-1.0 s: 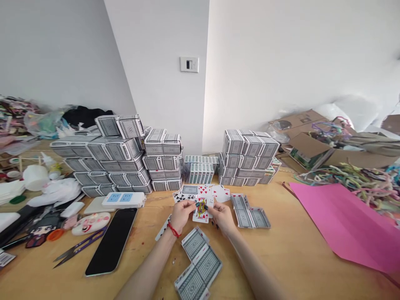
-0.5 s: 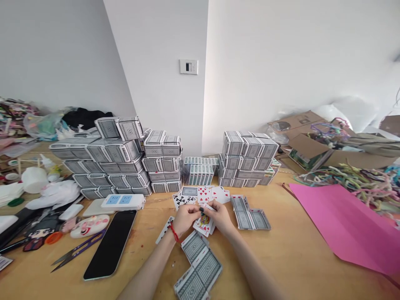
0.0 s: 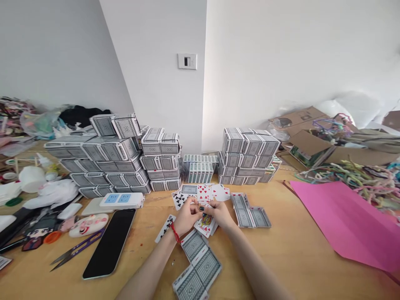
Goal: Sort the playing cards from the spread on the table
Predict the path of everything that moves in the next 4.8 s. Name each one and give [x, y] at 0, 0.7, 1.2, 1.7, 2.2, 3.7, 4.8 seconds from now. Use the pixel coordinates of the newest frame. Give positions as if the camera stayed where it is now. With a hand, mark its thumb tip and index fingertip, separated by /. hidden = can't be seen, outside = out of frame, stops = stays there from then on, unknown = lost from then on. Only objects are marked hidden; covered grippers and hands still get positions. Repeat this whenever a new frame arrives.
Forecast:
face playing card: [205, 218] [206, 214] [207, 213] [209, 212] [208, 210] [200, 204] [196, 209]
left hand: [205, 215]/[198, 207] [203, 209]/[205, 214] [203, 210]/[199, 218] [202, 210]/[200, 218] [202, 209]/[203, 211] [195, 203]/[195, 202] [192, 202]/[190, 211]
right hand: [202, 209]/[207, 213] [206, 205]/[209, 208] [208, 203]/[210, 207] [210, 201]/[212, 207] [211, 200]/[212, 205] [208, 204]/[205, 202] [204, 208]/[204, 213]

